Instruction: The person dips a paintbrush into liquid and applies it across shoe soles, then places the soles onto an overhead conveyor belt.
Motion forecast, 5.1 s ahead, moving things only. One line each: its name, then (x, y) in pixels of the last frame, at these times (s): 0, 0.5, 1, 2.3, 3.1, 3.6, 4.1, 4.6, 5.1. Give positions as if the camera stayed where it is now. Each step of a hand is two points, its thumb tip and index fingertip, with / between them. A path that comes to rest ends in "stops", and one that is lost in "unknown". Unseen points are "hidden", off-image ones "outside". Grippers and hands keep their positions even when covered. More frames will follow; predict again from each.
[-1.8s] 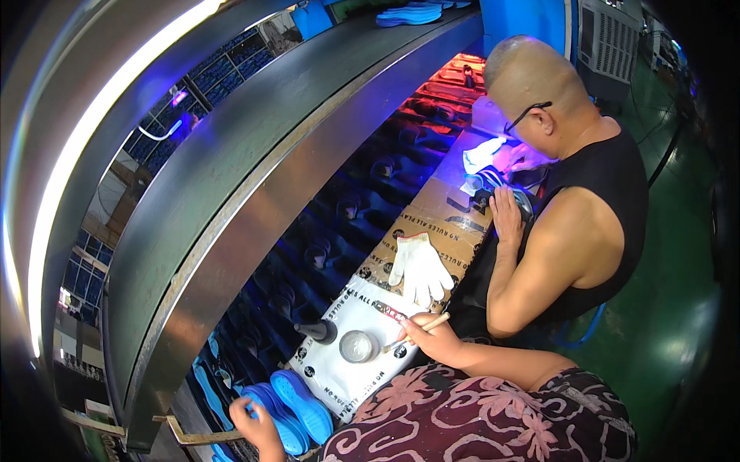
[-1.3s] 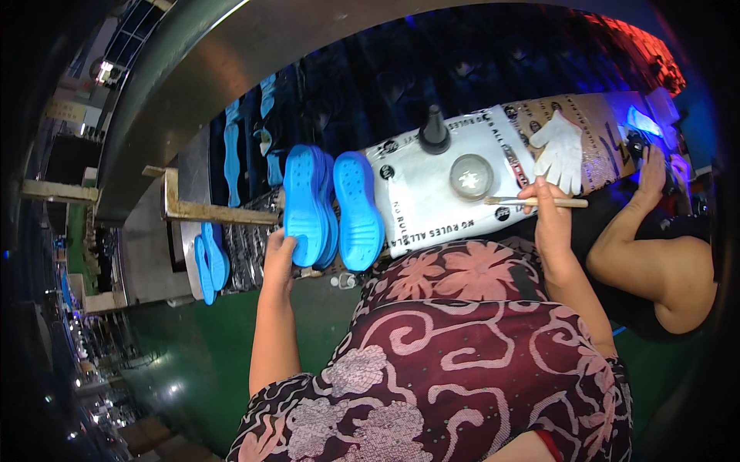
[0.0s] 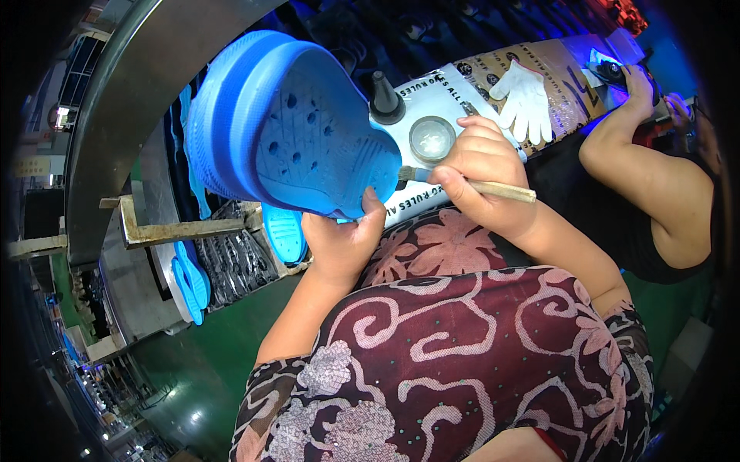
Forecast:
wooden-handled paintbrush: (466, 185) (472, 182) (467, 186) (556, 167) (490, 129) (459, 128) (492, 131) (477, 177) (463, 185)
stack of blue shoe soles: (295, 133) (290, 138) (277, 136) hidden hidden hidden hidden hidden hidden
stack of blue shoe soles: (286, 234) (286, 234) (286, 234) (286, 234) (286, 234) (321, 179) (314, 114) (325, 117) (307, 121)
left hand: (371, 189)/(353, 167) (370, 187)/(350, 152) (368, 179)/(350, 161) unknown
right hand: (442, 174)/(453, 180) (445, 178)/(452, 180) (446, 171)/(447, 180) (553, 145)/(539, 160) (476, 115)/(473, 129) (440, 124)/(447, 130) (490, 106)/(472, 129) (451, 167)/(458, 175) (440, 179)/(449, 178)

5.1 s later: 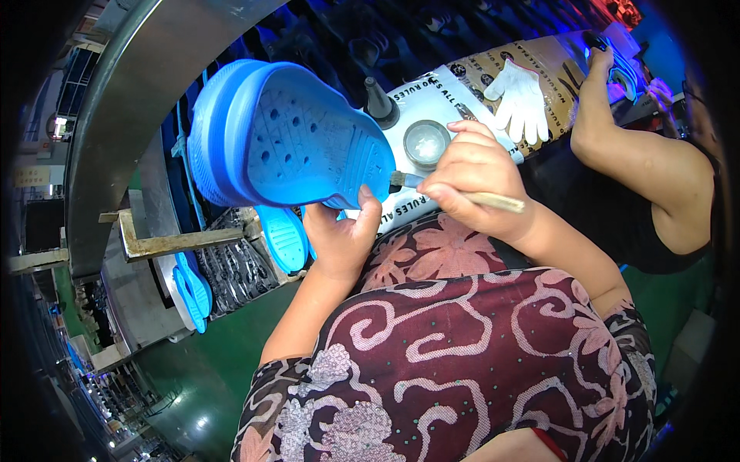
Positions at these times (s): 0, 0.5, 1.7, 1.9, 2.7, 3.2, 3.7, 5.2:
wooden-handled paintbrush: (456, 192) (466, 181) (543, 163) (549, 157) (495, 139) (446, 140) (471, 129) (459, 181)
stack of blue shoe soles: (291, 139) (285, 162) hidden hidden hidden hidden hidden hidden
stack of blue shoe soles: (281, 237) (281, 237) hidden hidden (281, 213) (286, 216) (271, 180) (285, 165)
left hand: (365, 191)/(333, 167) (373, 182)/(349, 156) outside unknown
right hand: (432, 187)/(442, 185) (440, 182)/(449, 181) (540, 141)/(525, 157) (546, 135)/(529, 149) (486, 122)/(478, 138) (429, 138)/(437, 139) (457, 114)/(456, 129) (430, 177)/(440, 176)

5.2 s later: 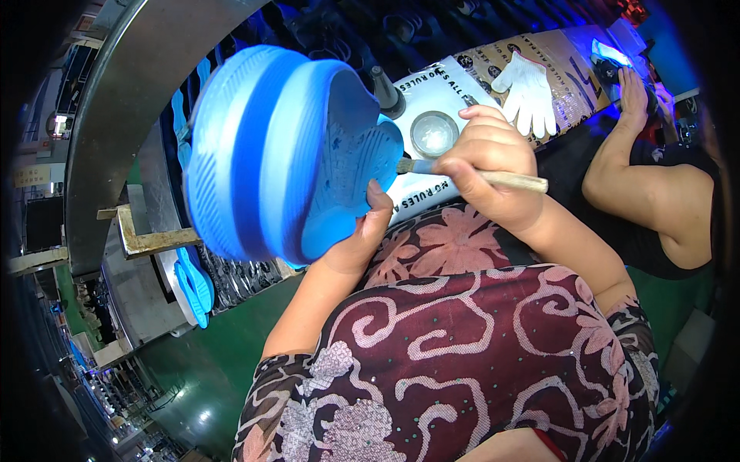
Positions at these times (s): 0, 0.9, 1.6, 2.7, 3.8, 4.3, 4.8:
wooden-handled paintbrush: (472, 174) (507, 158) (559, 154) (513, 160) (485, 185) (483, 186) (490, 187)
stack of blue shoe soles: (326, 207) (326, 207) (326, 207) (326, 207) (297, 116) (289, 118) (279, 126)
left hand: (379, 180)/(363, 148) (361, 169)/(350, 141) unknown
right hand: (442, 169)/(452, 168) (484, 138)/(485, 155) (557, 131)/(543, 146) (514, 133)/(499, 155) (458, 174)/(466, 182) (457, 176)/(467, 181) (461, 180)/(473, 183)

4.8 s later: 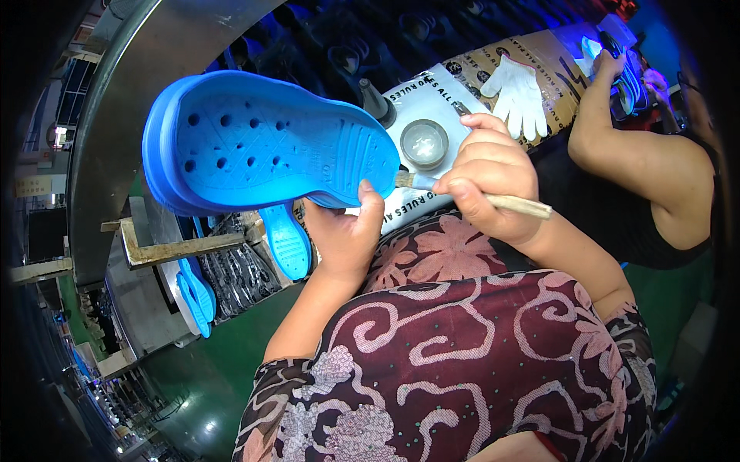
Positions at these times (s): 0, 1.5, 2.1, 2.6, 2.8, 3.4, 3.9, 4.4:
wooden-handled paintbrush: (472, 194) (549, 159) (498, 160) (490, 166) (511, 166) (510, 163) (507, 167) (498, 162)
stack of blue shoe soles: (286, 239) hidden (280, 222) (289, 198) (297, 206) (324, 189) (330, 196) (309, 146)
right hand: (443, 188)/(455, 190) (549, 137)/(533, 154) (488, 138)/(473, 160) (481, 149)/(469, 170) (508, 140)/(494, 164) (507, 138)/(492, 162) (507, 140)/(491, 165) (489, 133)/(474, 158)

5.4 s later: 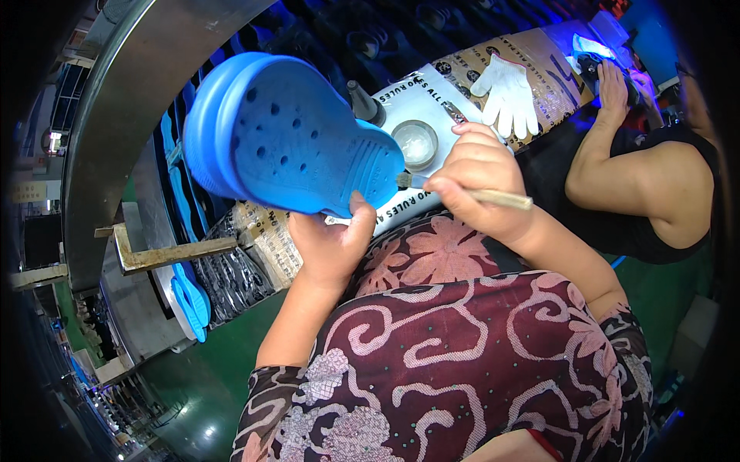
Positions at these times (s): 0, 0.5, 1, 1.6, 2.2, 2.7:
wooden-handled paintbrush: (465, 191) (473, 192) (484, 184) (527, 170) (542, 163) (488, 150)
stack of blue shoe soles: (291, 136) (280, 163) (282, 156) (339, 73) hidden hidden
left hand: (354, 196)/(331, 170) (355, 192)/(340, 168) (363, 194)/(347, 171) (338, 182)/(317, 104) unknown
right hand: (433, 185)/(445, 186) (446, 180)/(453, 187) (453, 167)/(461, 180) (502, 146)/(504, 163) (538, 142)/(528, 159) (483, 127)/(477, 151)

